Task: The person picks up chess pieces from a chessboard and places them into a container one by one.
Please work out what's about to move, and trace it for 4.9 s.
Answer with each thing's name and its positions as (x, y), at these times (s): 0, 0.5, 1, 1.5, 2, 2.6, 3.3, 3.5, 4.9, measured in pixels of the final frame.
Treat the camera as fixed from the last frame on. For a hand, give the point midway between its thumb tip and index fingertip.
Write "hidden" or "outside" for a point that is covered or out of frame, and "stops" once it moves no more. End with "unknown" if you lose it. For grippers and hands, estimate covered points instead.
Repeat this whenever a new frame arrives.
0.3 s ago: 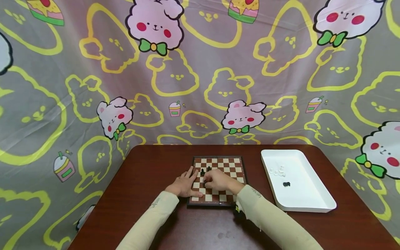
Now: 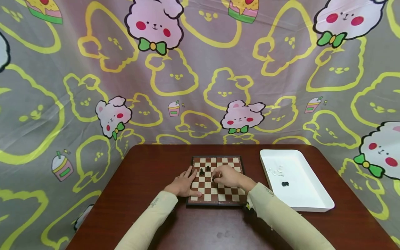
black chess piece: (213, 178) (239, 170) (258, 167) (269, 170) (275, 173) (279, 176) stops
right hand: (212, 180) (238, 170) (258, 167) (269, 171) (274, 174) (281, 173) (256, 166) (245, 166) (206, 169)

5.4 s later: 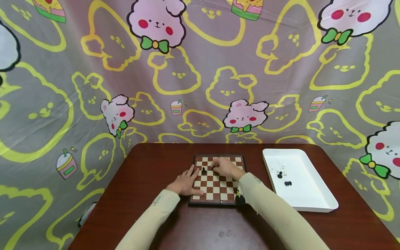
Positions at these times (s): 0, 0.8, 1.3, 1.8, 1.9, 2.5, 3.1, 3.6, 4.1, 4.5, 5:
black chess piece: (212, 167) (229, 166) (243, 164) (256, 164) (259, 164) (273, 168) (281, 171) stops
right hand: (212, 169) (228, 168) (242, 166) (256, 164) (259, 164) (272, 168) (281, 171) (282, 170) (276, 167) (259, 165) (236, 167)

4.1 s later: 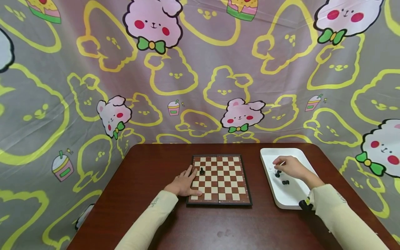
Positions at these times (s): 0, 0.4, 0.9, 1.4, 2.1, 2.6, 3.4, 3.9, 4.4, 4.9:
black chess piece: (202, 172) (202, 172) (202, 172) (202, 172) (202, 172) (202, 171) (224, 171) (248, 166) (265, 167) (272, 168)
right hand: (274, 166) (257, 164) (234, 166) (214, 170) (203, 170) (200, 170) (223, 169) (247, 164) (264, 165) (271, 166)

